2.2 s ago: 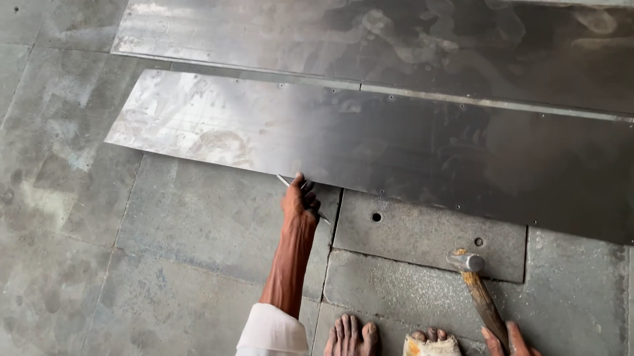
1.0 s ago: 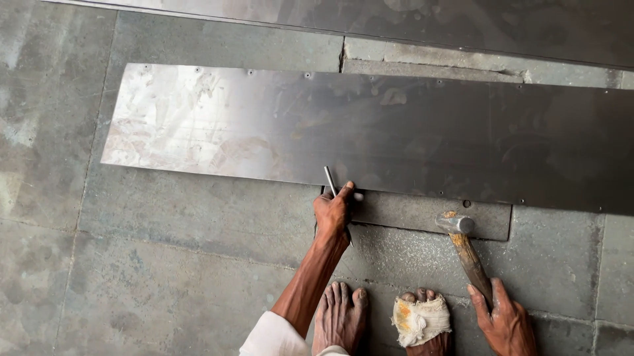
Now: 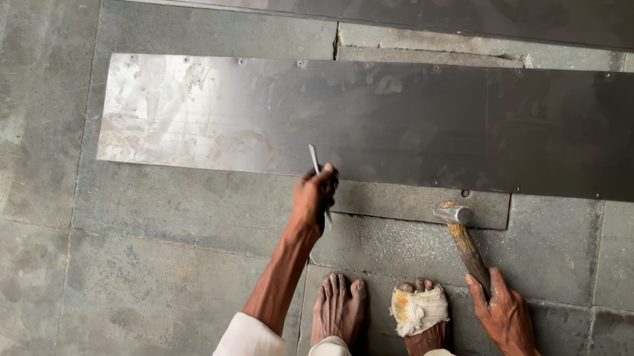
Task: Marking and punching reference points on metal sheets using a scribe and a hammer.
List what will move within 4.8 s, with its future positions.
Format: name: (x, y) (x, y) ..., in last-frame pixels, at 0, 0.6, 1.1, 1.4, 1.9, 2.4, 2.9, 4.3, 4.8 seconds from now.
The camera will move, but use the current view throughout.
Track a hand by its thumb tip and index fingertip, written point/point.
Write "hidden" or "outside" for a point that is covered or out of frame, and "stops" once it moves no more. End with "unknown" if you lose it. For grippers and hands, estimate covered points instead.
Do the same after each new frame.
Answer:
wooden-handled hammer: (467, 245) (465, 244) (503, 211) (617, 290) (460, 238) (469, 256) (412, 176) hidden (483, 261)
thin steel punch: (321, 183) (351, 160) (381, 173) (378, 182) (370, 208) (267, 167) (322, 165) hidden (102, 127)
long metal sheet with punched edges: (378, 123) (378, 123) (378, 123) (378, 123) (378, 123) (336, 138) (381, 129) hidden (385, 130)
left hand: (337, 173)/(341, 182) (355, 158)/(358, 157) (387, 184)/(384, 170) (382, 195)/(378, 186) (375, 214)/(378, 204) (257, 144)/(272, 160) (338, 169)/(325, 150) unknown
right hand: (471, 282)/(492, 272) (472, 283)/(491, 276) (517, 271)/(526, 251) (522, 267)/(528, 247) (485, 286)/(494, 267) (497, 303)/(510, 285) (441, 209)/(458, 198) unknown

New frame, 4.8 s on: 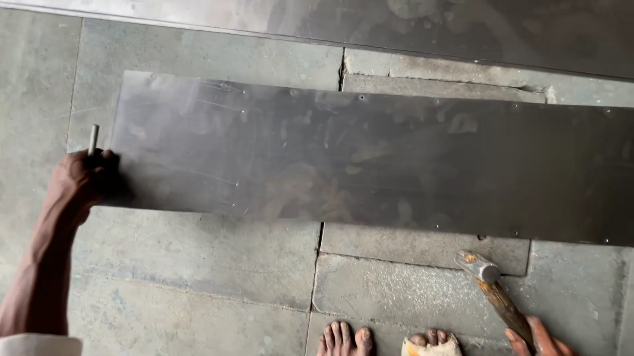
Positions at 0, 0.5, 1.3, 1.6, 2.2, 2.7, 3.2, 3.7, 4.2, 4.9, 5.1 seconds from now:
wooden-handled hammer: (497, 295) (502, 284) (510, 285) (509, 288) (559, 261) outside (504, 256) (524, 230) (497, 234) (467, 266) (460, 272)
thin steel punch: (92, 158) (137, 129) (359, 186) (352, 189) (397, 211) (394, 214) (365, 254) (325, 139) (307, 158) (119, 142) (175, 140)
long metal sheet with punched edges: (396, 162) (427, 146) (438, 168) (438, 168) (438, 168) (438, 168) (438, 168) (445, 127) (425, 126) (424, 139) (449, 137)
left hand: (109, 150)/(105, 169) (357, 326)/(332, 309) (362, 190)/(368, 183) (355, 188)/(362, 187) (384, 209)/(391, 206) (380, 220)/(387, 217) (381, 224)/(385, 231) (350, 153)/(332, 139) (334, 169)/(318, 159) (153, 136)/(124, 143) (201, 145)/(182, 153)
right hand: (517, 333)/(528, 319) (516, 323)/(529, 317) (524, 326)/(538, 319) (525, 329)/(538, 322) (587, 339)/(572, 315) outside (528, 307)/(532, 299) (553, 318)/(541, 293) (467, 247)/(467, 231) (487, 301)/(494, 288) (483, 317)/(493, 299)

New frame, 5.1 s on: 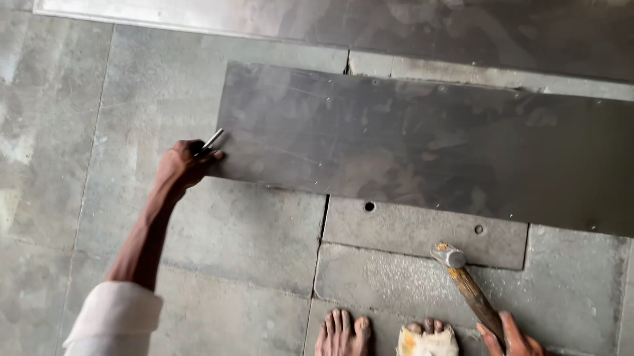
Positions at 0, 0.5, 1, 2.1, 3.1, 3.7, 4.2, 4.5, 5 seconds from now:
wooden-handled hammer: (467, 285) (470, 285) (469, 280) (509, 248) (487, 284) (501, 215) (472, 223) (415, 193) (498, 284)
thin steel punch: (201, 150) (231, 177) (259, 154) (375, 200) (362, 188) (327, 154) (325, 157) (316, 162) (274, 172)
long metal sheet with punched edges: (441, 147) (453, 170) (450, 181) (450, 181) (450, 181) (479, 141) (450, 129) (462, 143) (487, 166)
left hand: (223, 155)/(206, 161) (243, 175)/(232, 189) (276, 156)/(282, 168) (374, 210)/(384, 202) (367, 193)/(374, 191) (352, 157)/(337, 150) (344, 171)/(334, 157) (334, 165)/(318, 156) (288, 178)/(274, 183)
right hand: (490, 330)/(501, 313) (486, 324)/(496, 316) (488, 324)/(499, 312) (536, 318)/(539, 306) (529, 346)/(542, 326) (510, 282)/(513, 263) (453, 225)/(461, 213) (446, 226)/(453, 215) (516, 331)/(525, 324)

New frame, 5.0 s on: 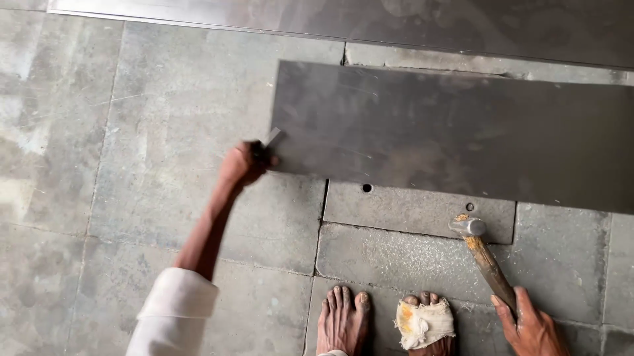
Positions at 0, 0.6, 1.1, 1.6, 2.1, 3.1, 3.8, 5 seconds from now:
wooden-handled hammer: (483, 257) (489, 252) (487, 251) (488, 244) (452, 212) (466, 227) (472, 202) (466, 245)
thin steel punch: (263, 150) (282, 168) (343, 160) (344, 166) (382, 186) (382, 139) (273, 140) (343, 172)
long metal sheet with punched edges: (471, 135) (479, 141) (465, 151) (465, 151) (465, 151) (465, 151) (451, 113) (499, 141)
left hand: (276, 156)/(263, 162) (300, 169)/(284, 173) (348, 161)/(355, 160) (351, 163)/(354, 167) (368, 192)/(375, 185) (376, 128)/(381, 140) (312, 159)/(278, 126) (354, 173)/(344, 174)
right hand: (499, 301)/(508, 294) (500, 292)/(513, 289) (501, 293)/(515, 289) (504, 291)/(519, 283) (508, 269)/(525, 245) (493, 281)/(503, 270) (443, 208)/(447, 208) (475, 287)/(491, 282)

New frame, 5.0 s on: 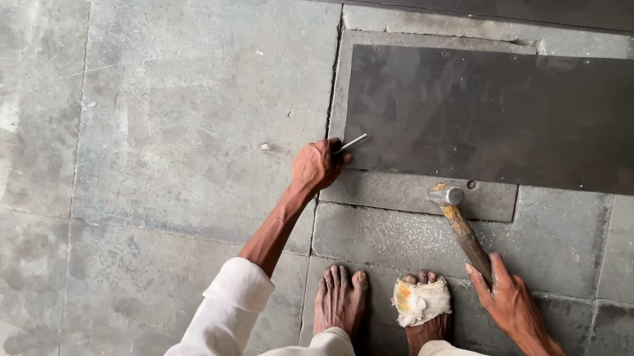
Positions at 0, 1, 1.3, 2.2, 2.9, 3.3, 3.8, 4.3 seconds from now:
wooden-handled hammer: (461, 227) (464, 224) (464, 223) (468, 237) (443, 193) (396, 166) (442, 157) (449, 223)
thin steel punch: (337, 151) (339, 139) (343, 144) (371, 185) (330, 132) (320, 130) (325, 143) (316, 133)
long metal sheet with punched edges: (505, 119) (511, 126) (511, 126) (511, 126) (532, 109) (510, 105) (520, 117) outside
left hand: (349, 153)/(338, 153) (345, 138)/(349, 143) (352, 147)/(355, 150) (374, 182)/(373, 175) (344, 145)/(339, 150) (345, 144)/(318, 138) (346, 143)/(319, 135) (330, 134)/(314, 151)
right hand: (468, 269)/(484, 264) (475, 271)/(492, 262) (482, 274)/(499, 263) (513, 279)/(513, 256) (470, 250)/(494, 233) (434, 207)/(443, 190) (449, 208)/(457, 193) (616, 226)/(603, 192)

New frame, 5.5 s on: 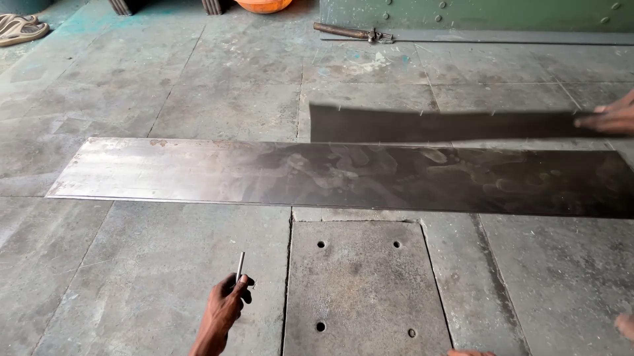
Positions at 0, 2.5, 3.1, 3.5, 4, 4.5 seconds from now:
wooden-handled hammer: hidden hidden (409, 272) (409, 272) outside (340, 207)
thin steel punch: (238, 280) (274, 302) (284, 311) (289, 316) (296, 322) (309, 316)
long plain metal sheet: (342, 176) (294, 195) (283, 228) (278, 242) (237, 223) (234, 234)
left hand: (244, 271)/(250, 286) (281, 280)/(276, 298) unknown

